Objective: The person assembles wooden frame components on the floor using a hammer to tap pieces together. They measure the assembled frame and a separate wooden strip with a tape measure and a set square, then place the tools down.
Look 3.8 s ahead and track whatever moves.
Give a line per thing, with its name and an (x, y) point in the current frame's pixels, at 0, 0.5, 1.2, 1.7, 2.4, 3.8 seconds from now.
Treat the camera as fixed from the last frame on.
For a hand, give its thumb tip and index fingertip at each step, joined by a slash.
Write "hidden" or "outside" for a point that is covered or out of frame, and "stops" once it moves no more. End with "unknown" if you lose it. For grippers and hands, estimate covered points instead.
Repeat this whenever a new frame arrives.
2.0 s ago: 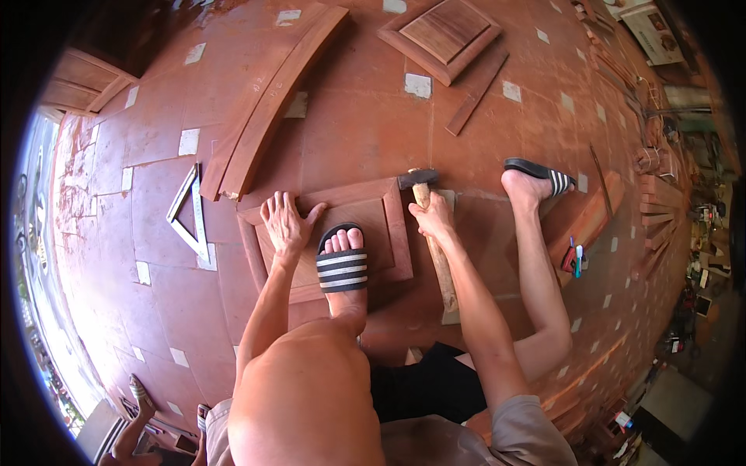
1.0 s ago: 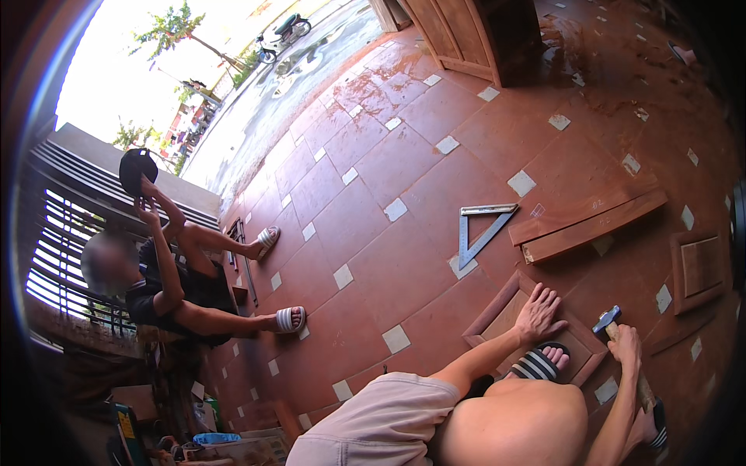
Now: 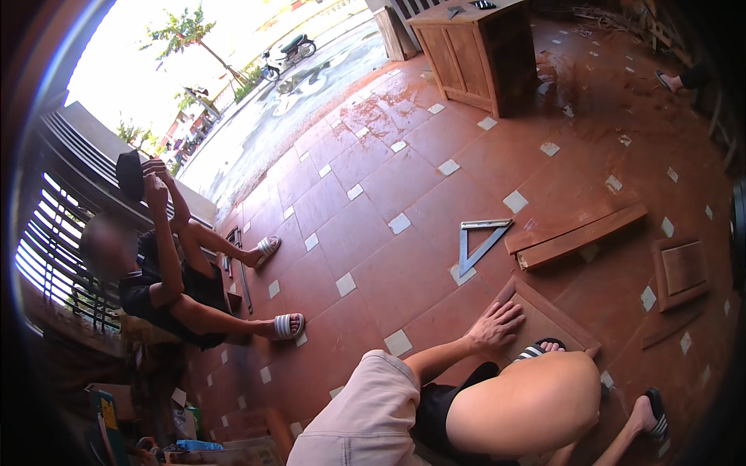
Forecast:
wooden-handled hammer: (598, 378) (588, 400) (584, 410) stops
wooden door panel with pale centre: (536, 330) (532, 332) (541, 331) (559, 327) (565, 328) (599, 356)
left hand: (513, 337)/(523, 314) (480, 335)/(477, 330) (481, 329)/(469, 326) (504, 320)/(493, 321) (522, 309)/(505, 317) unknown
right hand: (583, 403)/(588, 407) (556, 389)/(558, 393) (562, 392)/(562, 391) (579, 387)/(585, 380) (569, 379)/(561, 381) (573, 383)/(570, 384)

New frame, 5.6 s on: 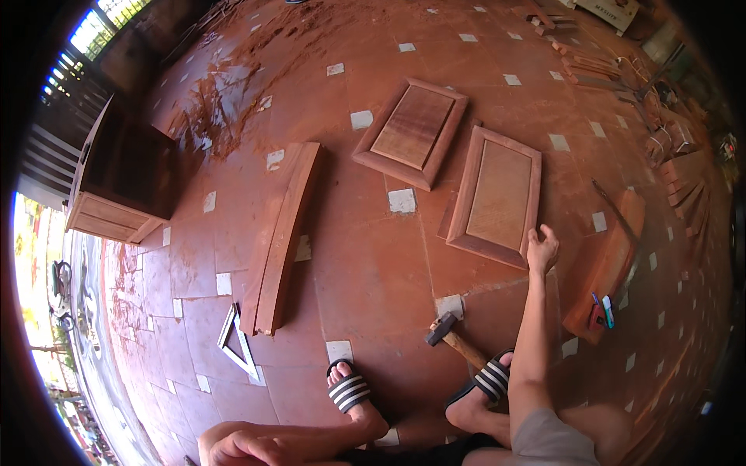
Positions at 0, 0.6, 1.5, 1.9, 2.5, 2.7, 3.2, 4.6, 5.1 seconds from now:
wooden door panel with dark streak: (411, 130) (410, 127) (376, 281) (377, 275) (343, 277) (327, 282) (324, 292) (355, 275) (368, 302)
left hand: outside/(278, 459) outside (288, 346)/(279, 332) (345, 318)/(309, 303) (358, 312)/(365, 311) (348, 309)/(358, 306) (358, 320)/(358, 310) (368, 303)/(362, 287) (324, 306)/(355, 297)
right hand: (528, 226)/(533, 226) (396, 186)/(399, 162) (367, 335)/(376, 319) (380, 334)/(405, 318) (362, 319)/(389, 317) (346, 325)/(376, 310) (357, 323)/(388, 328) (387, 313)/(398, 308) (454, 322)/(455, 299)

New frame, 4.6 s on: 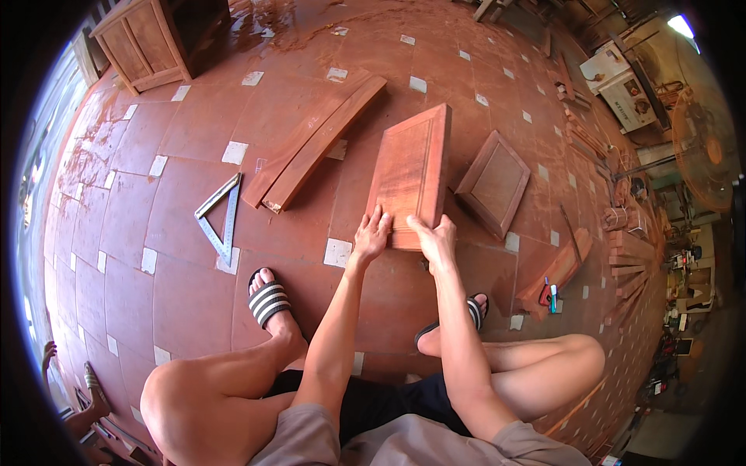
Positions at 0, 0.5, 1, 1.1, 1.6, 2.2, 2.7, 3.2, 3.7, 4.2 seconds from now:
wooden door panel with dark streak: (409, 175) (433, 187) (462, 161) (462, 155) (466, 150) (463, 150) (452, 153) (431, 158) (408, 161) (375, 186)
left hand: (389, 213)/(377, 204) (377, 187)/(397, 194) (423, 186)/(416, 180) (423, 189)/(415, 178) (418, 194)/(412, 178) (407, 195)/(409, 180) (396, 178)/(394, 163) (378, 171)/(383, 165) (365, 169)/(384, 165) unknown
right hand: (418, 217)/(422, 219) (480, 229)/(475, 221) (507, 244)/(503, 223) (504, 247)/(502, 221) (492, 248)/(499, 222) (495, 251)/(500, 223) (486, 253)/(494, 225) (476, 250)/(477, 240) (445, 268)/(456, 256) (383, 276)/(397, 241)

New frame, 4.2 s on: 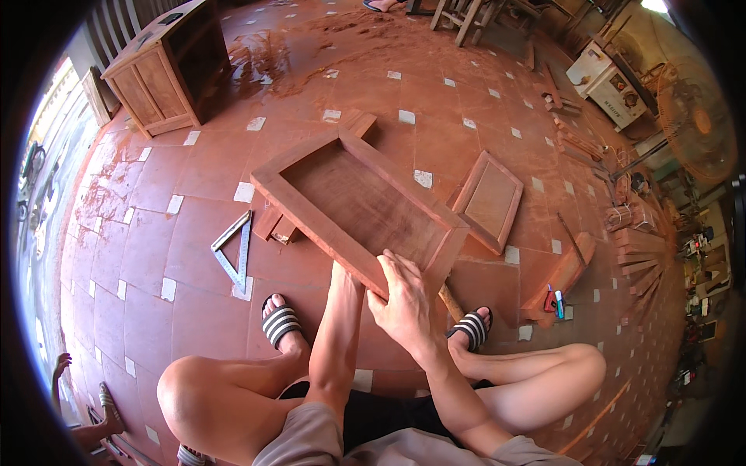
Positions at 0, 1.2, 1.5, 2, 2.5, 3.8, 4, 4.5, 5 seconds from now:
wooden door panel with dark streak: (361, 210) (371, 214) (374, 216) (368, 211) (378, 207) (369, 215) (370, 216) (357, 220) (360, 209)
right hand: (374, 287)/(384, 255) (359, 302)/(377, 266) (362, 304)/(376, 269) (352, 309)/(367, 272) (338, 255)/(364, 208) (464, 240)/(487, 207) (466, 239)/(493, 205) (365, 288)/(385, 249) (386, 276)/(397, 252)

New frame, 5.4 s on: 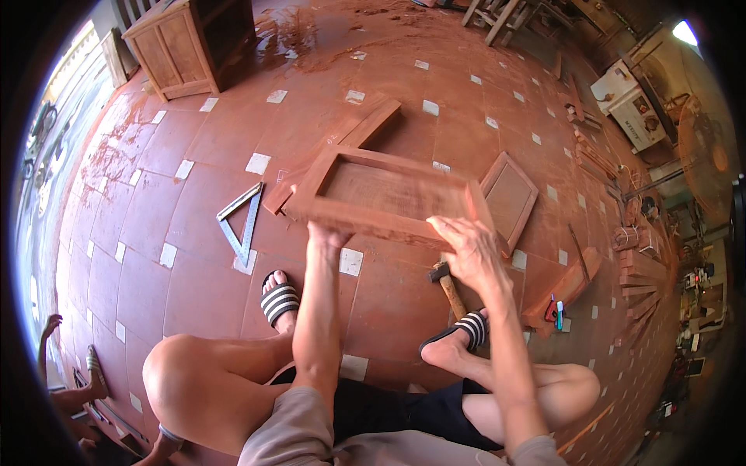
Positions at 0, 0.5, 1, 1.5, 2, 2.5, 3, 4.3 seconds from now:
wooden-handled hammer: (451, 292) (451, 292) (451, 283) (463, 276) (408, 242) (413, 246) (420, 254) (533, 214)
wooden door panel with dark streak: (390, 198) (400, 212) (392, 222) (392, 223) (399, 218) (399, 218) (401, 216) (459, 217)
left hand: (299, 185)/(346, 173) (354, 232)/(360, 222) (358, 248)/(354, 250) (345, 247)/(347, 264) (351, 246)/(355, 252) (348, 244)/(349, 251) (348, 221)/(333, 208) (412, 225)/(401, 207)
right hand: (449, 247)/(434, 220) (538, 278)/(529, 257) (460, 323)/(465, 312) (463, 302)/(468, 300) (419, 273)/(424, 249) (421, 278)/(427, 255) (420, 287)/(430, 277) (517, 226)/(527, 215)

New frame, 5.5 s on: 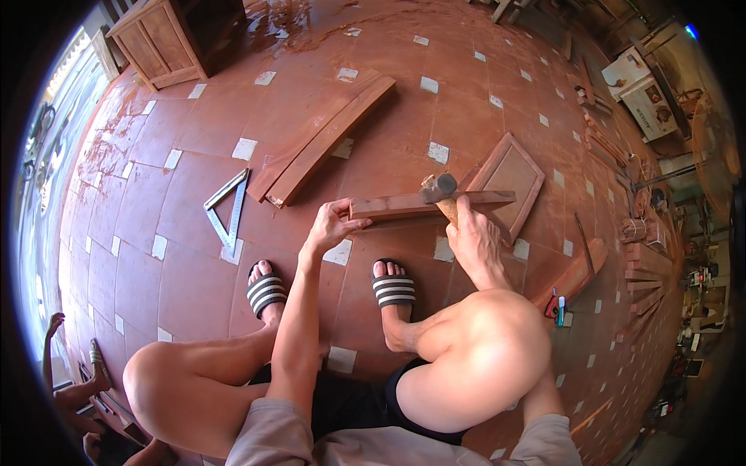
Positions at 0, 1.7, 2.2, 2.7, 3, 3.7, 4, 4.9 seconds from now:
wooden-handled hammer: (450, 209) (451, 296) stops
wooden door panel with dark streak: (422, 206) (430, 235) (442, 180) (460, 174) (469, 159) (459, 168) (408, 142) (403, 139)
left hand: (368, 221)/(363, 216) (360, 262)/(370, 226) (348, 190)/(369, 190) (358, 175)/(376, 172) (385, 179)/(384, 175) (352, 179)/(391, 154) (314, 173)/(343, 148) (317, 177)/(347, 155)
right hand: (454, 224)/(463, 208) (461, 217)/(455, 218) (486, 228)/(484, 194) (521, 195)/(519, 181) (510, 164)/(514, 145) (455, 136)/(482, 66) (520, 148)/(561, 98) (497, 160)/(501, 138)

